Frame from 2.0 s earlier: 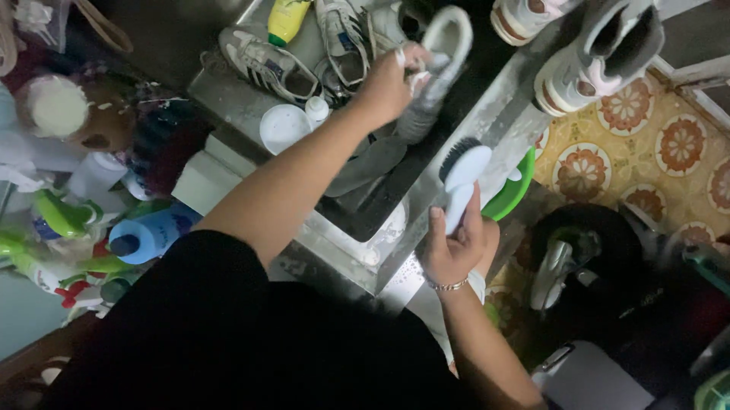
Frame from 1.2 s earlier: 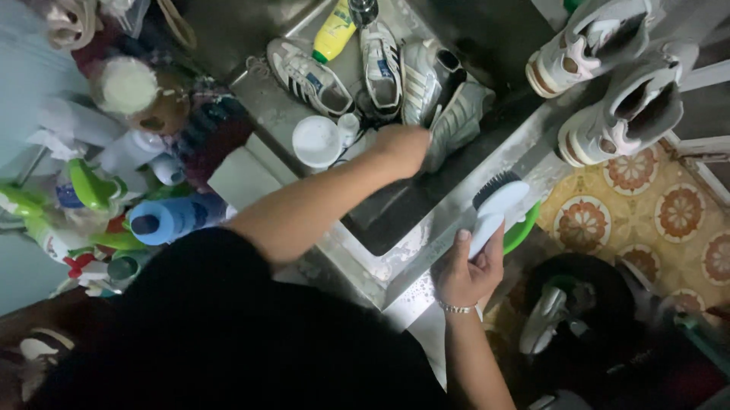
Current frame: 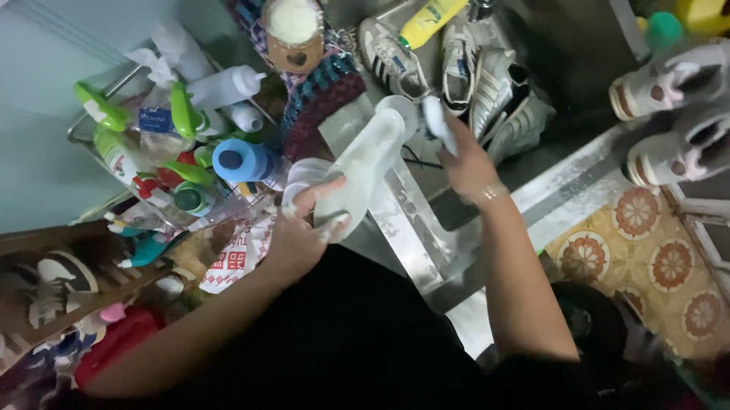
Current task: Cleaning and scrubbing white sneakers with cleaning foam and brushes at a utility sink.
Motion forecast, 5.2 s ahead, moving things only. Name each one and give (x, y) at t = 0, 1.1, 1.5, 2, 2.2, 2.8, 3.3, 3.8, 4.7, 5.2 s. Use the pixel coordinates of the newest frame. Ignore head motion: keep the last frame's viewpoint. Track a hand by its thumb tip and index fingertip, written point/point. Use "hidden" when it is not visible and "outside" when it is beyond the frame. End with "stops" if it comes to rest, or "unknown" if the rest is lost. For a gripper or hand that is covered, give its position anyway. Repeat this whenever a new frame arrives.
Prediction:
pale blue oval scrub brush: (437, 123) (514, 226) (504, 229) (498, 245) (497, 248) (496, 255) (497, 257) (489, 265) (329, 26) (367, 17)
white shoe insole: (363, 171) (470, 229) stops
white cleaner bottle with nozzle: (429, 118) (429, 118) (432, 122) (435, 126) (492, 120) (537, 201) (531, 200) (414, 131) (329, 126) (343, 123)
left hand: (348, 219)/(344, 182) (459, 218)/(457, 206) (420, 110)/(421, 103) (449, 120)/(451, 100) (496, 115)/(496, 92) (543, 203)/(533, 187) (537, 205)/(516, 180) (444, 157)/(433, 122) (354, 147)/(305, 92) (408, 257)/(406, 235)
right hand: (438, 153)/(447, 118) (515, 253)/(520, 225) (502, 260)/(511, 233) (492, 278)/(508, 248) (495, 287)/(507, 252) (486, 289)/(505, 256) (486, 292)/(505, 258) (478, 298)/(498, 267) (366, 59)/(347, 17) (400, 56)/(393, 14)

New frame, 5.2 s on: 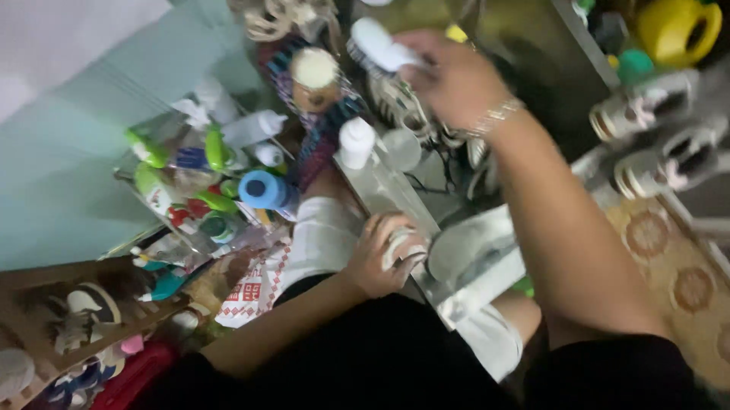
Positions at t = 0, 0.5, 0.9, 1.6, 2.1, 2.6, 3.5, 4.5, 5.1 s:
pale blue oval scrub brush: (381, 49) (522, 259) (503, 243) (535, 224) (501, 229) (497, 235) (499, 247) (552, 219) (543, 226)
left hand: (419, 258)/(416, 236) (472, 282)/(477, 257) (466, 277)/(464, 255) (473, 274)/(462, 258) (475, 276)/(480, 257) (474, 282)/(475, 262) (470, 277)/(473, 260) (483, 275)/(490, 260) (478, 273)/(476, 224)
right hand: (408, 78)/(401, 46) (512, 282)/(528, 255) (495, 265)/(530, 239) (502, 254)/(532, 233) (492, 259)/(526, 227) (498, 258)/(523, 233) (492, 271)/(531, 241) (519, 248)/(547, 223) (530, 260)/(536, 227)

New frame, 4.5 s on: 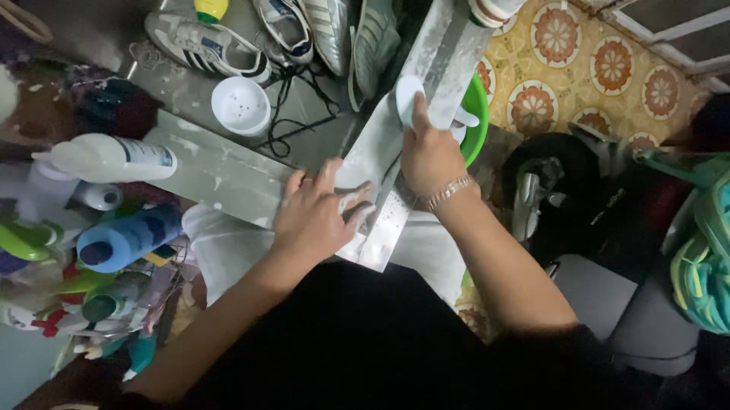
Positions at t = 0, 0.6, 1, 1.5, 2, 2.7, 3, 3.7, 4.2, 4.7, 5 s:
pale blue oval scrub brush: (411, 102) (406, 116) (363, 168) (362, 163) (390, 122) (360, 165) (358, 167) (398, 111) (412, 100) (399, 111) (410, 101)
left hand: (368, 210)/(369, 189) (365, 209)/(332, 163) (361, 210)/(328, 170) (363, 212)/(325, 174) (362, 210)/(325, 170) (361, 206)/(318, 163) (361, 208)/(318, 165) (361, 209)/(320, 170) (361, 208)/(322, 166) (356, 208)/(348, 174) (360, 211)/(351, 178)
right hand: (398, 152)/(409, 109) (409, 162)/(394, 125) (393, 183)/(379, 152) (386, 175)/(372, 146) (391, 151)/(382, 142) (386, 167)/(362, 149) (383, 179)/(373, 161) (391, 164)/(388, 125) (399, 155)/(402, 112) (392, 169)/(397, 118) (399, 155)/(400, 121)

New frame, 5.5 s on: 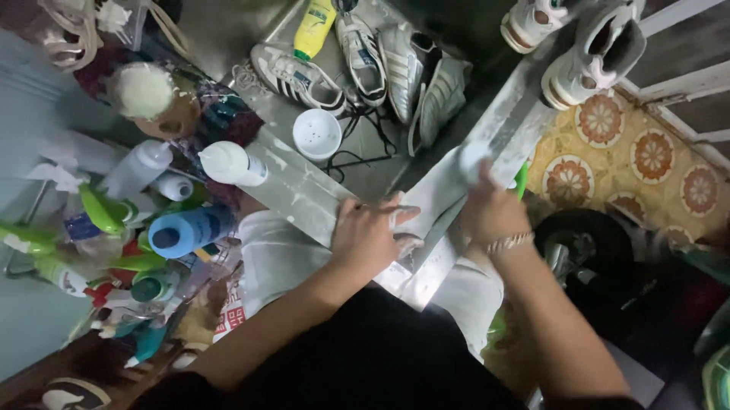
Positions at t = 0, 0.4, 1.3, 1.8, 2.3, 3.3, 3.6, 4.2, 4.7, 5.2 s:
pale blue oval scrub brush: (476, 163) (431, 199) (570, 167) (369, 170) stops
white shoe insole: (436, 194) (436, 194) (436, 194) (436, 194) (436, 194) (436, 194) (436, 221) (416, 175) (416, 217) (425, 196)
white rectangular scrub brush: hidden hidden hidden hidden hidden hidden (336, 118) (491, 148) (446, 192) (435, 194)
left hand: (417, 243)/(416, 213) (407, 244)/(407, 211) (422, 226)/(415, 200) (418, 236)/(417, 210) (422, 235)/(420, 213) (416, 229)/(410, 213) (416, 216)/(407, 199) (392, 145)/(385, 131) (402, 247)/(402, 203) (410, 239)/(425, 205)
right hand: (467, 200)/(470, 167) (453, 213)/(458, 171) (538, 184)/(566, 157) (383, 131)/(403, 136) (415, 151)/(402, 145) (332, 152)/(326, 146) (357, 126)/(349, 115) (494, 185)/(491, 153) (460, 219)/(452, 191) (459, 211)/(452, 190)

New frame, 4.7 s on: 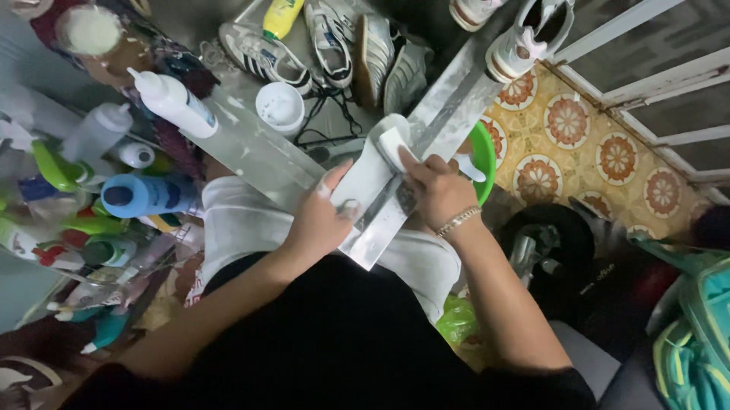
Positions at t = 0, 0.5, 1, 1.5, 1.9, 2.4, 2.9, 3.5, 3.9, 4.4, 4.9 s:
white shoe insole: (367, 173) (381, 162) (396, 149) stops
white rectangular scrub brush: (397, 151) (390, 158) (404, 125) (415, 113) (390, 145) (385, 142) (403, 122) (395, 132) (419, 97) (421, 108) (390, 127)
left hand: (353, 201)/(351, 157) (365, 200)/(380, 168) (359, 179)/(389, 167) (362, 185)/(395, 167) (362, 180)/(391, 161) (378, 189)/(394, 159) (378, 189)/(395, 157) (379, 183)/(397, 155) (381, 183)/(397, 152) (378, 178)/(383, 159) (373, 168)/(378, 153)
right hand: (410, 178)/(402, 149) (412, 175)/(407, 155) (419, 162)/(410, 136) (417, 149)/(407, 123) (419, 156)/(414, 144) (415, 149)/(409, 135) (417, 147)/(415, 135) (417, 148)/(416, 146) (413, 130)/(411, 112) (404, 153)/(424, 109) (378, 167)/(409, 118)

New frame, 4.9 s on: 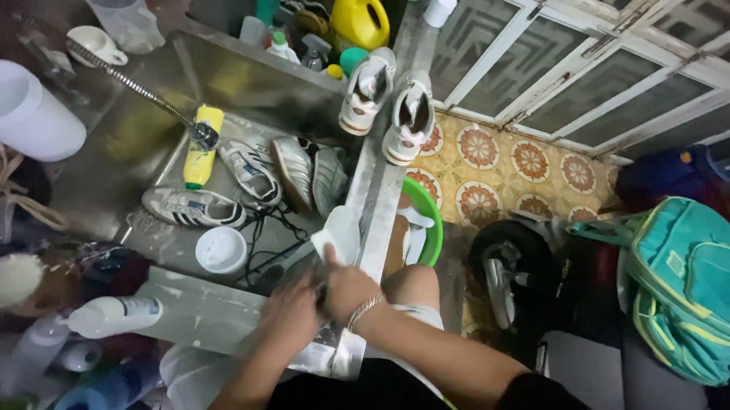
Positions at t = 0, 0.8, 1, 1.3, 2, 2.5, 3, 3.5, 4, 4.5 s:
white rectangular scrub brush: (326, 247) (330, 241) (359, 216) (360, 239) (351, 266) (362, 235) (349, 262) (363, 221) (343, 253) (343, 217)
left hand: (323, 299)/(323, 279) (322, 297)/(321, 279) (325, 300)/(321, 284) (331, 314)/(332, 285) (324, 310)/(332, 283) (328, 312)/(331, 280) (319, 313)/(329, 274) (324, 312)/(330, 274) stops
right hand: (330, 288)/(340, 232) (337, 288)/(347, 233) (350, 272)/(360, 226) (359, 290)/(367, 243) (348, 313)/(362, 263) (358, 291)/(368, 244) (357, 287)/(363, 248) (362, 270)/(368, 230) (346, 277)/(354, 239) (349, 255)/(349, 225)

